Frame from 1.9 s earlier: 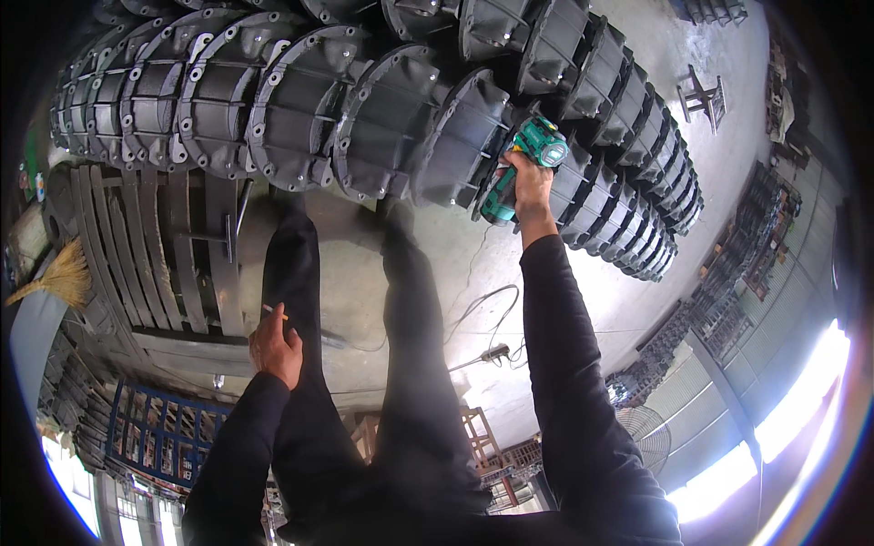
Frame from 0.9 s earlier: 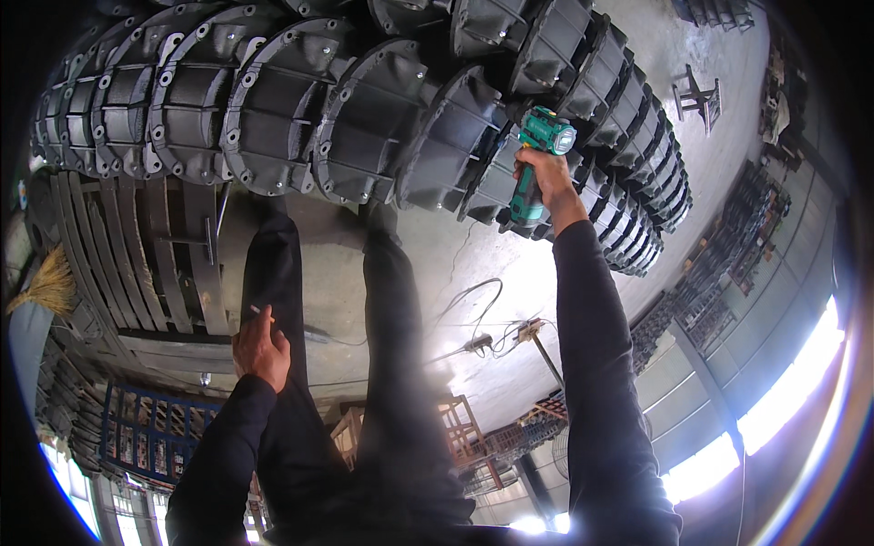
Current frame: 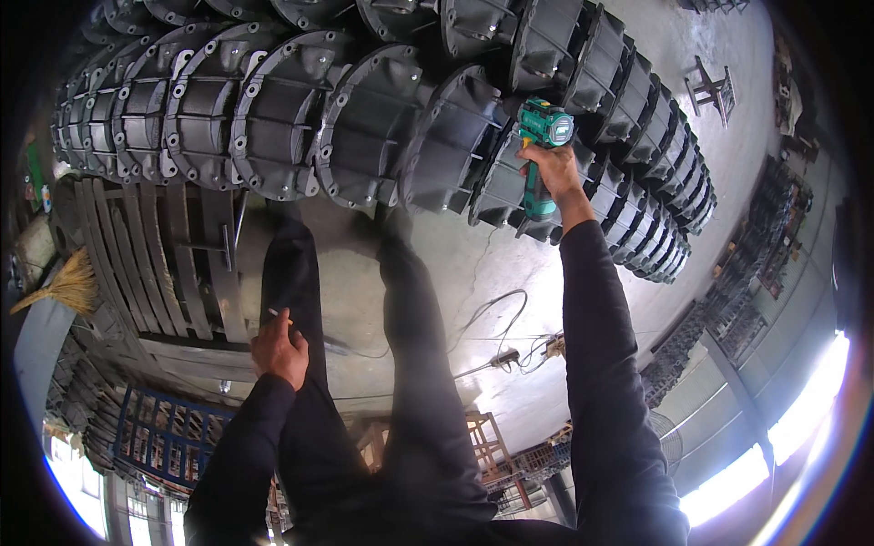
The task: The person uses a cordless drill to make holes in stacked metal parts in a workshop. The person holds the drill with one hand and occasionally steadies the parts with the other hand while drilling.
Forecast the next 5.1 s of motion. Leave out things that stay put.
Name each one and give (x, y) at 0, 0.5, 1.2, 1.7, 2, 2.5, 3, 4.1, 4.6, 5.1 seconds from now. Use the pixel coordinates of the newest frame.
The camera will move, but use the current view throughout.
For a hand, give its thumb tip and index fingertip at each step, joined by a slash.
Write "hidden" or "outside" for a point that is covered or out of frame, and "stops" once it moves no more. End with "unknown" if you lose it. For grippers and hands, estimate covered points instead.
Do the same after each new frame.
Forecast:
green cordless drill: (544, 128) (552, 208) (483, 248) (489, 245) (486, 244) (481, 238) (488, 273) (427, 236) stops
right hand: (521, 151)/(522, 146) (526, 240)/(520, 228) (462, 267)/(463, 259) (466, 266)/(470, 256) (465, 265)/(469, 255) (461, 260)/(464, 252) (467, 297)/(467, 281) (408, 261)/(412, 252) stops

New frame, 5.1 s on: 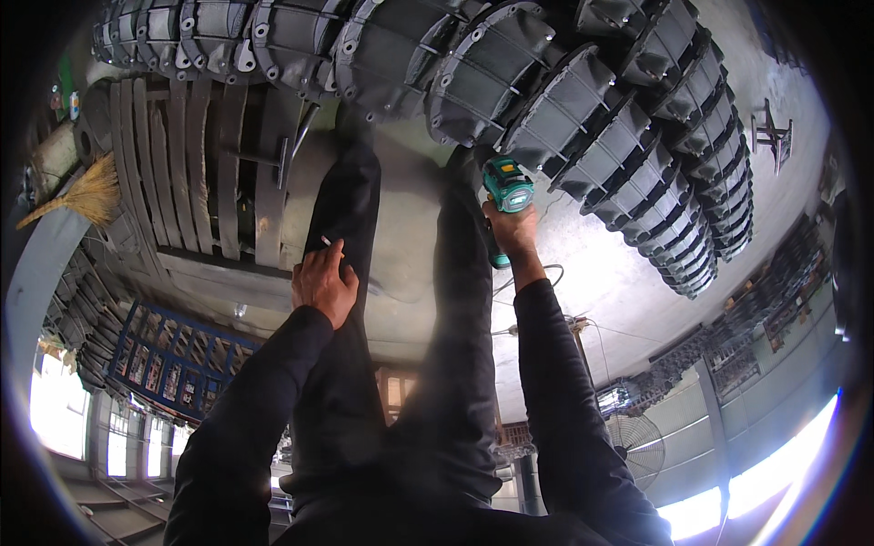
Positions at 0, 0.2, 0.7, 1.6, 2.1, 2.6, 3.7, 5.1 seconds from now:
green cordless drill: (507, 187) (506, 191) (586, 106) (601, 83) (601, 85) (597, 81) (534, 25) (534, 20)
right hand: (486, 206)/(489, 208) (485, 216)/(487, 209) (552, 115)/(555, 110) (573, 95)/(575, 92) (575, 101)/(575, 94) (568, 95)/(569, 93) (501, 43)/(506, 41) (511, 50)/(511, 46)

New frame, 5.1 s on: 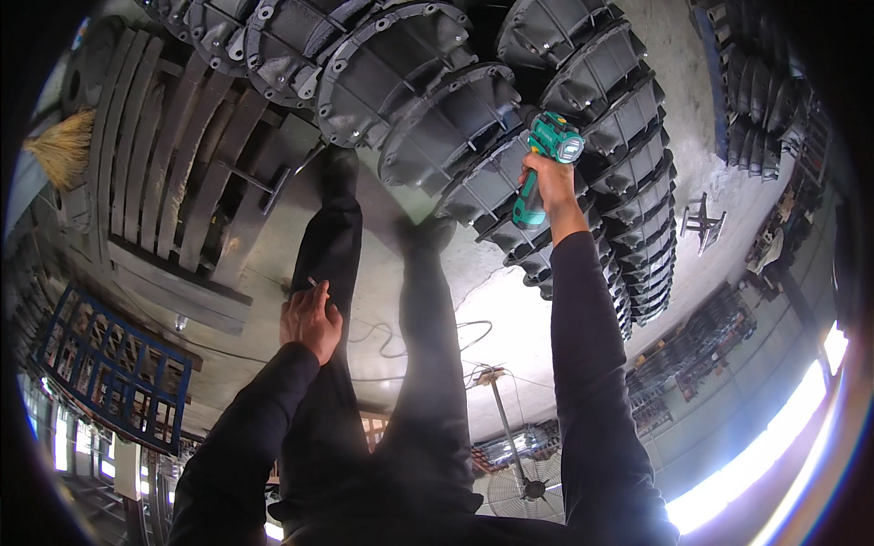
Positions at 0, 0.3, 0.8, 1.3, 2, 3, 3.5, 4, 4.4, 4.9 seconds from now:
green cordless drill: (552, 142) (549, 138) (570, 170) (461, 225) (455, 225) (452, 225) (453, 241) (395, 179) (406, 197) (419, 190)
cigarette: (313, 283) (315, 282) (323, 288) (321, 289) (317, 284) (317, 274) (263, 272) (215, 223) (240, 115) (246, 113)
left hand: (330, 308)/(325, 281) (334, 307)/(328, 283) (341, 310)/(334, 287) (338, 313)/(331, 288) (334, 309)/(328, 285) (332, 302)/(326, 276) (286, 294)/(271, 261) (225, 238)/(220, 209) (242, 126)/(245, 105) (242, 130)/(252, 109)
right hand: (525, 160)/(526, 156) (524, 156)/(524, 153) (542, 185)/(541, 175) (437, 246)/(440, 241) (432, 243)/(436, 246) (432, 244)/(436, 243) (435, 260)/(445, 267) (375, 204)/(377, 207) (372, 215)/(382, 205) (388, 210)/(395, 200)

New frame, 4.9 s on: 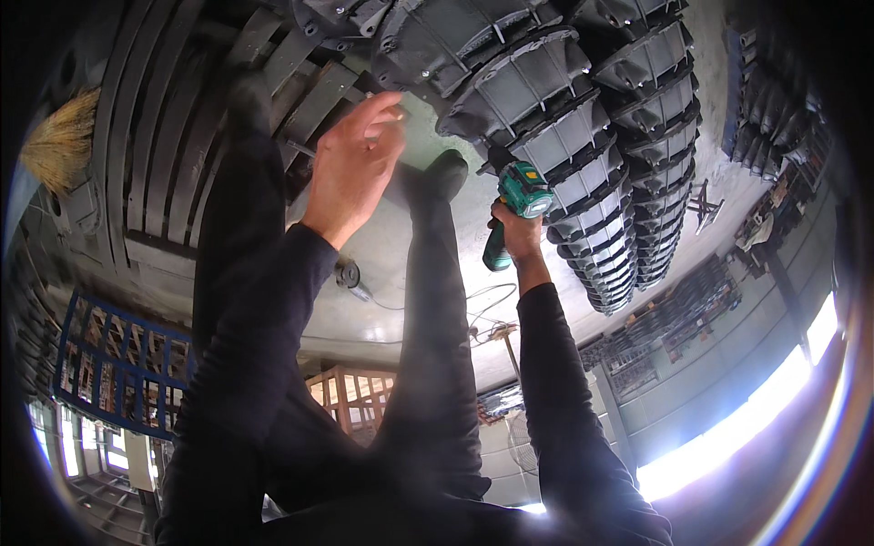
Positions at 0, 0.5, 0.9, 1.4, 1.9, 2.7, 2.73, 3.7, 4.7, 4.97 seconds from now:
green cordless drill: (523, 191) (516, 193) (480, 184) (584, 146) (604, 132) (614, 126) (615, 125) (616, 124) (607, 60) (609, 55)
cigarette: (392, 108) (399, 129) (405, 141) (407, 138) (404, 130) (420, 122) (420, 122) (428, 127) (407, 106) (412, 104)
left hand: (395, 130)/(394, 103) (408, 145)/(401, 120) (404, 152)/(405, 128) (410, 154)/(410, 130) (407, 143)/(406, 124) (425, 136)/(423, 118) (425, 135)/(423, 118) (433, 136)/(430, 120) (408, 111)/(405, 99) (416, 111)/(413, 98)
right hand: (494, 206)/(497, 197) (488, 208)/(494, 201) (469, 204)/(476, 211) (555, 155)/(553, 150) (577, 133)/(579, 127) (588, 133)/(588, 133) (589, 133)/(588, 133) (591, 135)/(590, 134) (573, 70)/(572, 65) (577, 69)/(576, 67)

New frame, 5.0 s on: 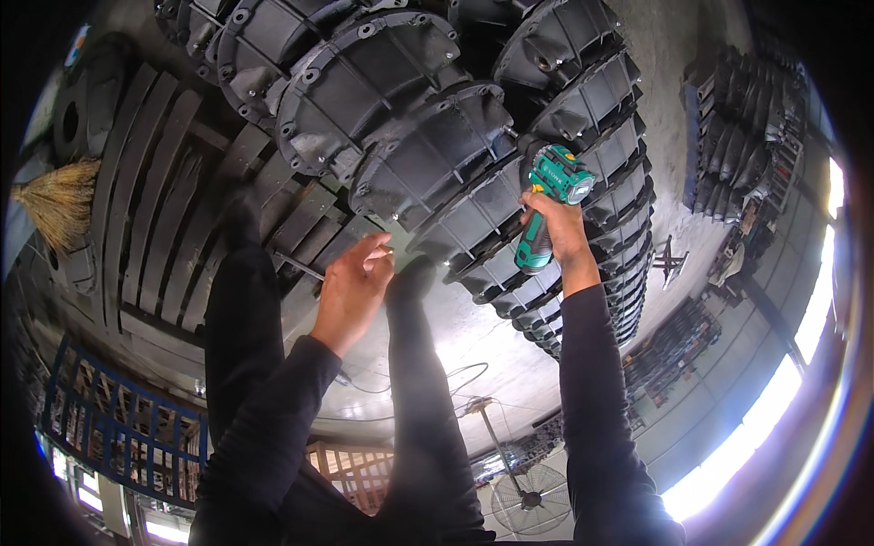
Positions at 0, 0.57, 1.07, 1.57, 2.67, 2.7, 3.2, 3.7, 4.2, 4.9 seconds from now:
green cordless drill: (557, 177) (561, 171) (561, 172) (561, 166) (450, 267) (450, 267) (451, 270) (455, 274) (451, 271) (457, 260)
cigarette: (384, 248) (393, 249) (395, 250) (383, 246) (345, 235) (344, 240) (416, 516) (419, 495) (436, 490) (271, 231)
left hand: (387, 259)/(384, 240) (399, 261)/(393, 239) (405, 258)/(396, 238) (387, 257)/(381, 237) (341, 265)/(339, 225) (343, 271)/(342, 225) outside/(396, 539) outside/(388, 540) (392, 545)/(430, 543) (276, 239)/(270, 213)
right hand: (527, 196)/(527, 191) (535, 195)/(535, 192) (535, 194)/(536, 191) (536, 192)/(533, 187) (422, 288)/(428, 277) (421, 287)/(427, 276) (425, 292)/(433, 292) (442, 292)/(452, 287) (434, 294)/(447, 284) (434, 287)/(438, 284)

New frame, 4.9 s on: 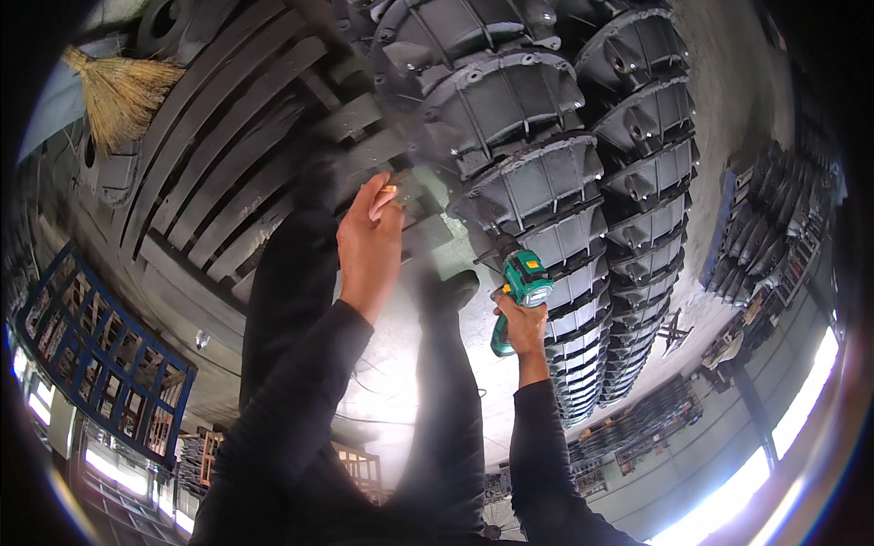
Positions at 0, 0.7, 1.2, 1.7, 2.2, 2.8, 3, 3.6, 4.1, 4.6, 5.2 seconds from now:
green cordless drill: (524, 278) (500, 225) (498, 217) (502, 213) (502, 211) (489, 197) (486, 200) (615, 162) (621, 162) (630, 153) (621, 154)
cigarette: (384, 199) (384, 170) (384, 165) (394, 161) (410, 160) (412, 183) (403, 188) (411, 194) (445, 180) (470, 170) (471, 193)
left hand: (390, 207)/(384, 182) (386, 180)/(385, 160) (383, 172)/(385, 156) (395, 172)/(396, 153) (406, 172)/(408, 152) (414, 194)/(414, 172) (405, 194)/(406, 173) (415, 200)/(413, 184) (437, 188)/(443, 175) (463, 176)/(468, 162) (464, 196)/(469, 186)
right hand: (499, 297)/(501, 296) (468, 248)/(472, 249) (467, 241)/(471, 244) (475, 232)/(484, 241) (482, 234)/(486, 239) (473, 225)/(480, 237) (472, 235)/(480, 244) (583, 169)/(582, 166) (597, 158)/(591, 155) (608, 158)/(606, 163) (598, 160)/(596, 161)

